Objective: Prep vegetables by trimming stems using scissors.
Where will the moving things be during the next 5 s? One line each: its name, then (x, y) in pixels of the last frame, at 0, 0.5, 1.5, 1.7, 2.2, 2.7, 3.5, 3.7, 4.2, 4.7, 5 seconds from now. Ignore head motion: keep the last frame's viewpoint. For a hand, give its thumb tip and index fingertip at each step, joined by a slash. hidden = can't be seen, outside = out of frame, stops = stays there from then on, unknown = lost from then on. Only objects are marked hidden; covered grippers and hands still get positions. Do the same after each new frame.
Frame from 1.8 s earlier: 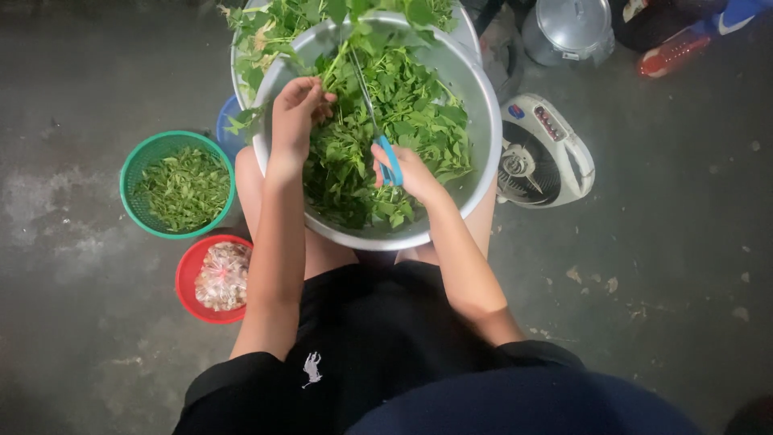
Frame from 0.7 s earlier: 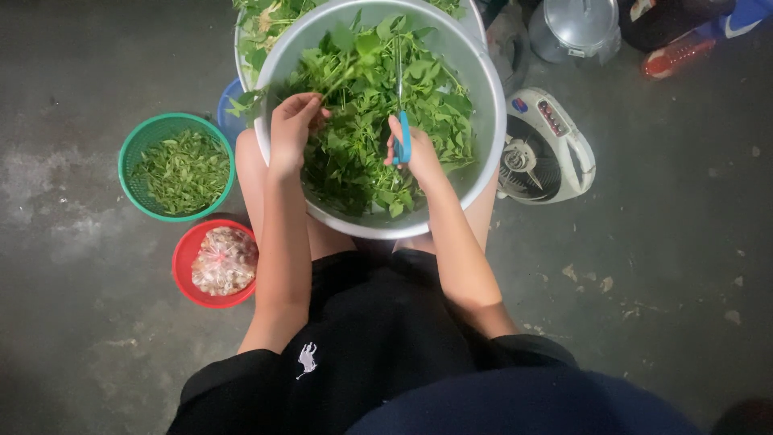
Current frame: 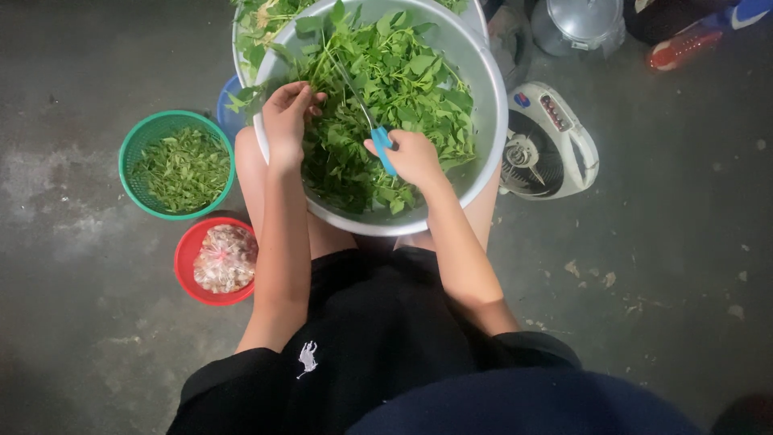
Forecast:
right hand: (366, 144)/(391, 158) (366, 142)/(392, 152) (369, 137)/(385, 160) (373, 134)/(386, 160) (373, 135)/(385, 162) (374, 135)/(386, 162) (370, 138)/(385, 162) (375, 132)/(387, 162) (373, 132)/(387, 165) (372, 134)/(385, 163) (370, 138)/(385, 163)

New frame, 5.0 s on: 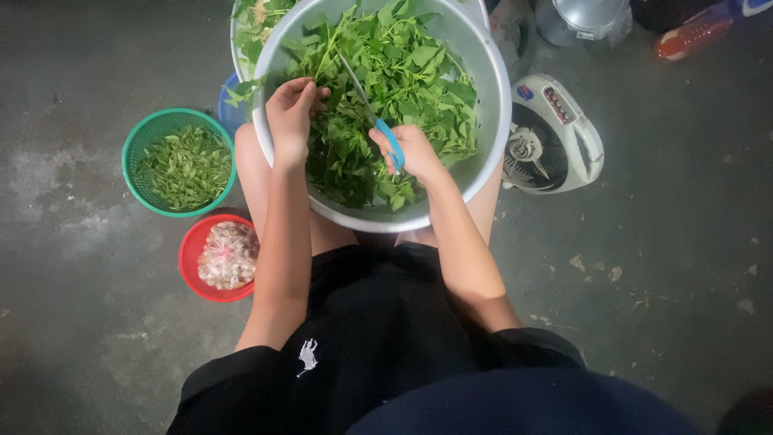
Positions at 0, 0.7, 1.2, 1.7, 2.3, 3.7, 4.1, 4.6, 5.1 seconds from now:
blue-handled scissors: (374, 116) (364, 130) (364, 130) (373, 121) (379, 114) (382, 105) (384, 106) (384, 104) (390, 101)
long leafy green stem: (326, 56) (298, 48) (304, 47) (286, 14) hidden hidden hidden hidden hidden
small green sprig: hidden hidden hidden hidden hidden (362, 8) (313, 0) hidden hidden
left hand: (311, 83)/(313, 78) (293, 75)/(295, 74) (297, 74)/(299, 73) (279, 40)/(281, 38) (266, 5)/(267, 2) (338, 16)/(341, 10) outside outside (321, 69)/(315, 69)
right hand: (371, 131)/(386, 157) (366, 143)/(384, 166) (364, 144)/(385, 167) (372, 133)/(387, 157) (375, 127)/(388, 154) (383, 120)/(386, 148) (385, 119)/(390, 149) (385, 117)/(390, 148) (391, 112)/(393, 143)

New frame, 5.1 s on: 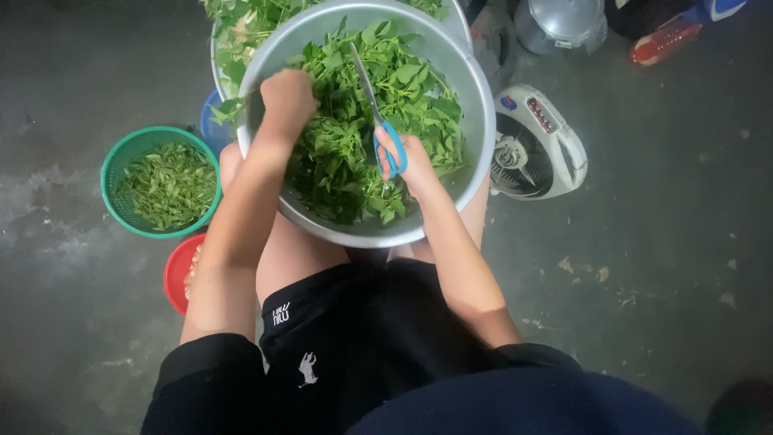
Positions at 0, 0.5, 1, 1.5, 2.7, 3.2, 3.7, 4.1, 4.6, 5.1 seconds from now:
leafy green stem: hidden hidden (319, 76) (321, 59) (336, 55) (341, 65) (349, 75) (303, 54) (337, 73) (325, 67)
left hand: (308, 85)/(302, 85) (291, 78)/(292, 75) (307, 95)/(294, 91) (290, 71)/(291, 73) (300, 73)/(301, 77) (310, 82)/(311, 80) (320, 88)/(320, 89) (287, 69)/(292, 73) (318, 79)/(321, 86) (305, 76)/(315, 81)
right hand: (379, 127)/(382, 157) (379, 128)/(382, 157) (381, 126)/(383, 155) (386, 120)/(384, 151) (365, 140)/(377, 165) (371, 131)/(377, 161) (371, 131)/(376, 159) (368, 141)/(370, 165) (372, 130)/(371, 158) (373, 132)/(373, 158)

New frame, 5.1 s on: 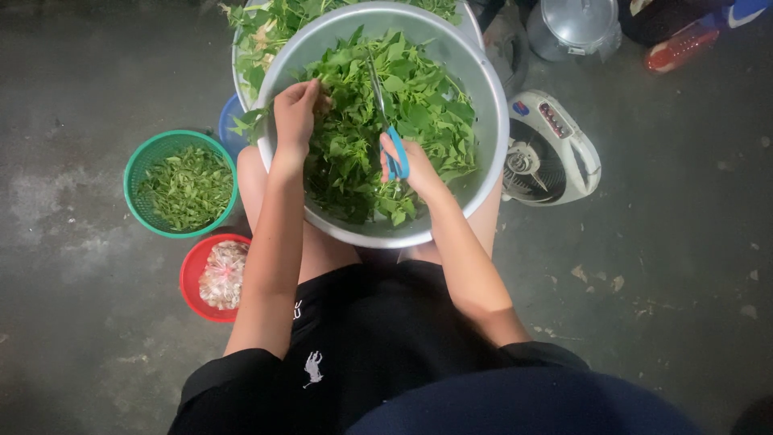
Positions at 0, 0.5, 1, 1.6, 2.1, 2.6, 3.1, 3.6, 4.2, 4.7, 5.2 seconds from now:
blue-handled scissors: (385, 122) (372, 135) (366, 142) (380, 128) (388, 121) (387, 119) (385, 120) (386, 118) (388, 120) (368, 135) (368, 134)
leafy green stem: (336, 73) (328, 64) (310, 66) (299, 20) hidden hidden hidden hidden hidden hidden hidden
leafy green stem: hidden hidden hidden hidden hidden (341, 77) (342, 52) (345, 48) (355, 78) (322, 54) (324, 63)
left hand: (317, 82)/(326, 87) (310, 75)/(318, 82) (309, 72)/(310, 82) (288, 23)/(285, 36) (283, 31)/(272, 19) (329, 91)/(328, 86) (320, 87)/(320, 80) (321, 85)/(322, 80) (333, 99)/(335, 91) (318, 77)/(318, 76) (325, 81)/(325, 77)
right hand: (382, 136)/(382, 161) (371, 150)/(380, 174) (365, 159)/(381, 180) (379, 139)/(386, 166) (387, 131)/(388, 158) (386, 130)/(386, 157) (385, 133)/(381, 160) (382, 133)/(382, 156) (379, 133)/(384, 159) (368, 151)/(379, 174) (367, 150)/(382, 175)

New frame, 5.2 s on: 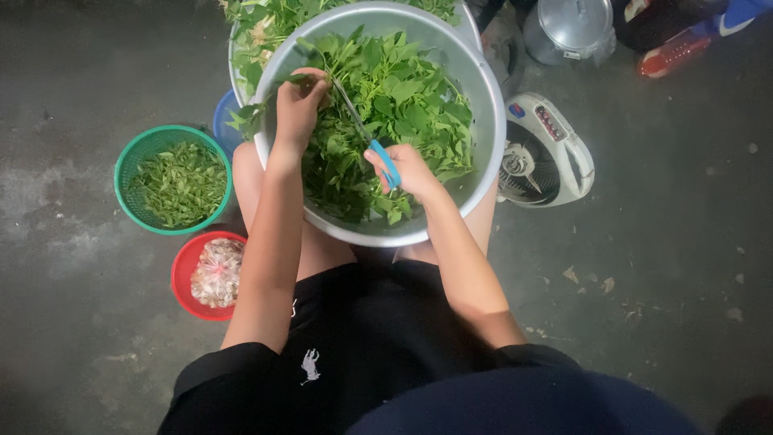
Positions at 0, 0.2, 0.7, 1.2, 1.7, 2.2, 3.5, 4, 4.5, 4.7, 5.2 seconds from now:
blue-handled scissors: (367, 135) (375, 130) (364, 141) (363, 139) (368, 139) (396, 118) (408, 113) (429, 107) (421, 110) (420, 109) (414, 110)
leafy green stem: (324, 63) (331, 55) (324, 70) (330, 76) (338, 76) (265, 17) hidden hidden hidden hidden hidden
handful of green leaves: hidden hidden hidden hidden hidden hidden (372, 75) (363, 117) (356, 89) (368, 50) (352, 74)
left hand: (324, 82)/(324, 77) (321, 79)/(322, 75) (313, 76)/(312, 72) (324, 79)/(322, 77) (333, 80)/(328, 74) (267, 21)/(259, 10) (342, 74)/(339, 73) (351, 114)/(353, 106) (332, 110)/(322, 91) (334, 88)/(327, 71) (329, 88)/(330, 76)
right hand: (366, 152)/(380, 177) (371, 144)/(382, 171) (359, 160)/(384, 175) (359, 158)/(385, 177) (362, 158)/(389, 175) (386, 131)/(392, 157) (398, 123)/(399, 149) (419, 112)/(410, 138) (412, 116)/(405, 141) (411, 116)/(404, 141) (406, 118)/(403, 142)

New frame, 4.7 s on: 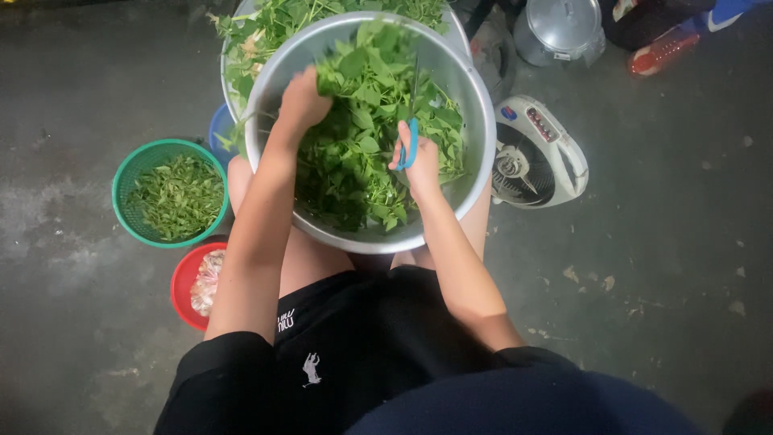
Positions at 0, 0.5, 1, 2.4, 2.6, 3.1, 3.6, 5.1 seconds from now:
blue-handled scissors: (412, 116) (406, 117) (407, 118) (366, 125) (366, 124) (373, 120) stops
handful of green leaves: (360, 60) (345, 84) hidden hidden hidden hidden hidden hidden
thin green stalk: hidden hidden (341, 107) (352, 94) (349, 98) (328, 89) (301, 62) hidden
left hand: (328, 98)/(321, 82) (323, 98)/(324, 87) (329, 115)/(327, 103) (338, 107)/(337, 101) (340, 108)/(337, 101) (319, 89)/(325, 89) (295, 47)/(301, 49) (308, 56)/(310, 50)
right hand: (403, 123)/(398, 147) (398, 125)/(396, 148) (399, 125)/(397, 149) (360, 138)/(368, 162) (361, 138)/(368, 162) (368, 131)/(370, 156) stops

